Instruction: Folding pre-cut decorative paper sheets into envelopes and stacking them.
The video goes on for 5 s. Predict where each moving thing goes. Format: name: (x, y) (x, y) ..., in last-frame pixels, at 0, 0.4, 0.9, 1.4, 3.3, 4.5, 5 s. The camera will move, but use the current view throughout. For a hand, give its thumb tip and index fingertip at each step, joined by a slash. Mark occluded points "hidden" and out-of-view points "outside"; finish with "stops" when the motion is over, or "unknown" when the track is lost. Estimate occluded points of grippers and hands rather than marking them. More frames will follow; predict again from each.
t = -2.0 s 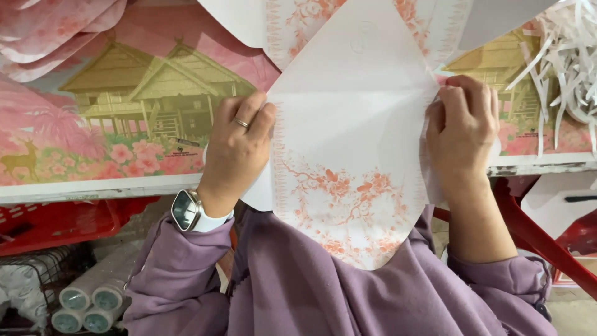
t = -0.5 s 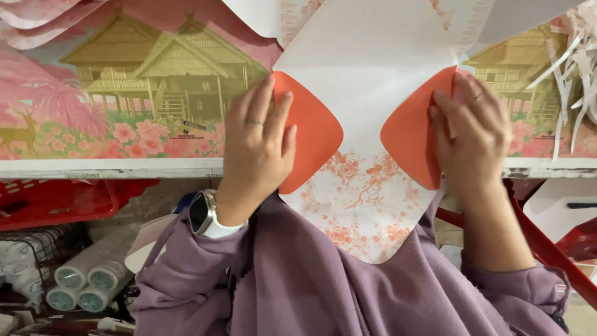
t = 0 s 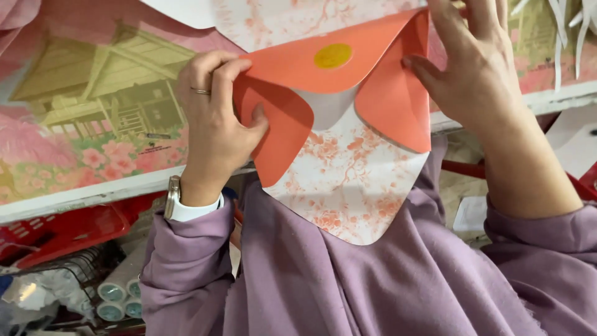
orange floral envelope with gold seal: (338, 121) (338, 118) (338, 119) (334, 119) outside outside outside
stack of folded orange envelopes: (14, 17) (14, 17) (14, 17) (14, 17) (14, 17) (14, 17) outside
left hand: (253, 102)/(248, 67) (258, 104)/(290, 56) (263, 92)/(298, 56) (300, 106)/(342, 73) outside outside outside
right hand: (410, 62)/outside (412, 51)/(407, 16) (410, 107)/(404, 76) (401, 83)/(410, 64) (377, 77)/(340, 58) (385, 74)/(326, 33) outside

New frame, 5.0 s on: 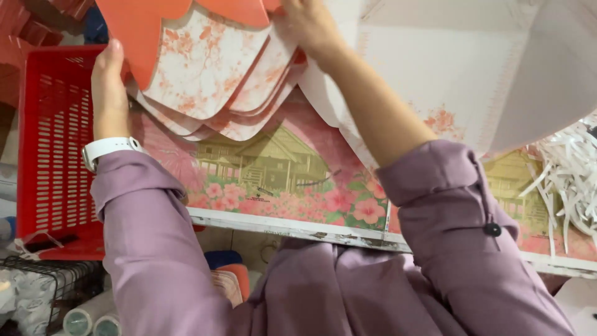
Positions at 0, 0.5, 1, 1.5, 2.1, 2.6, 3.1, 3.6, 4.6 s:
orange floral envelope with gold seal: (196, 33) (198, 23) (242, 13) stops
stack of folded orange envelopes: (229, 79) (212, 84) (213, 52) stops
left hand: (121, 43)/(122, 43) (151, 6)/outside unknown
right hand: (288, 4)/(285, 12) (237, 52)/outside (494, 41)/(498, 14) outside (491, 5)/(511, 12) outside/(507, 10) outside/(521, 4) outside outside

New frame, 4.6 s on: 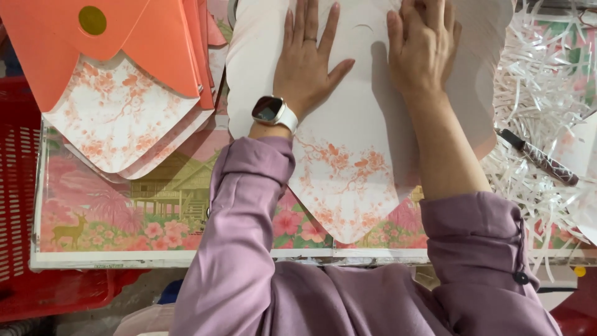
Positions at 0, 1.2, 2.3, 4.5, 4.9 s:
stack of white floral pre-cut sheets: (362, 101) (364, 112) (359, 123) (356, 142) (358, 136)
left hand: (357, 56)/(337, 4) (357, 83)/(342, 31) (355, 102)/(341, 52) (345, 147)/(333, 99) (344, 147)/(331, 100)
right hand: (394, 9)/(401, 9) (398, 22)/(404, 5) unknown

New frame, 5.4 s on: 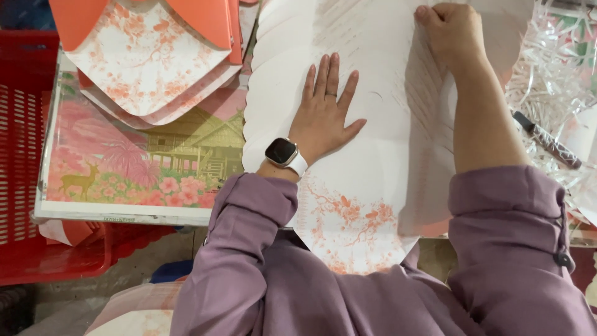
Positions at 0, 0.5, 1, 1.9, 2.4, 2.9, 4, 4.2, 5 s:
stack of white floral pre-cut sheets: (376, 114) (373, 128) (374, 125) (377, 115) (374, 112) (371, 137) (375, 135) (373, 132) (375, 116)
knife with black patterned handle: (547, 140) (547, 140) (547, 140) (547, 140) (547, 140) (547, 140) (583, 93) hidden hidden
left hand: (366, 120)/(358, 71) (366, 134)/(358, 86) (365, 133)/(357, 85) (366, 130)/(357, 81) (365, 130)/(356, 81) (368, 134)/(359, 86) (373, 168)/(371, 141) (378, 179)/(375, 146) (378, 179)/(394, 156)
right hand: (423, 13)/(450, 33) (419, 32)/(446, 33) (435, 22)/(439, 38) outside/(432, 3) outside/(462, 2) unknown

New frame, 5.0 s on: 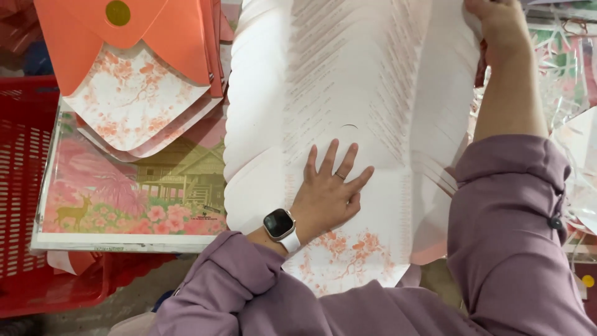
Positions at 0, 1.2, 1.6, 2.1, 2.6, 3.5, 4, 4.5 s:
stack of white floral pre-cut sheets: (353, 131) (343, 152) (343, 149) (347, 134) (346, 120) (340, 121) (344, 130) (337, 143)
knife with black patterned handle: hidden (319, 173) (313, 140) (306, 104) (312, 85) (305, 97) (301, 104) hidden
left hand: (357, 192)/(371, 168) (359, 212)/(354, 191) (358, 218)/(361, 183) (355, 210)/(358, 188) (367, 180)/(363, 135) (360, 178)/(359, 138) (356, 170)/(359, 139) (351, 163)/(354, 129)
right hand: (469, 3)/(474, 6) (332, 163)/(313, 134) (341, 104)/(321, 82) (318, 93)/(295, 61) (333, 80)/(315, 46) (358, 35)/(339, 15) (324, 97)/(292, 73) (377, 187)/(387, 154)

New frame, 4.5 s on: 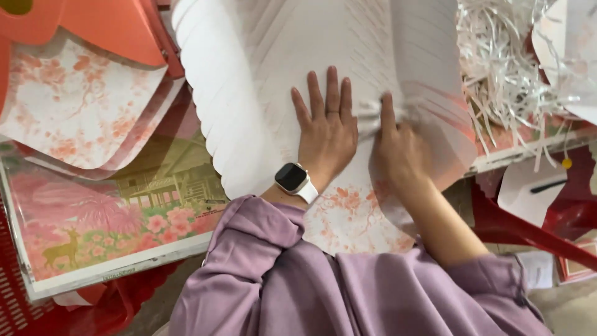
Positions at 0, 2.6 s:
stack of white floral pre-cut sheets: (331, 98) (320, 82)
right hand: (382, 134)/(383, 96) outside

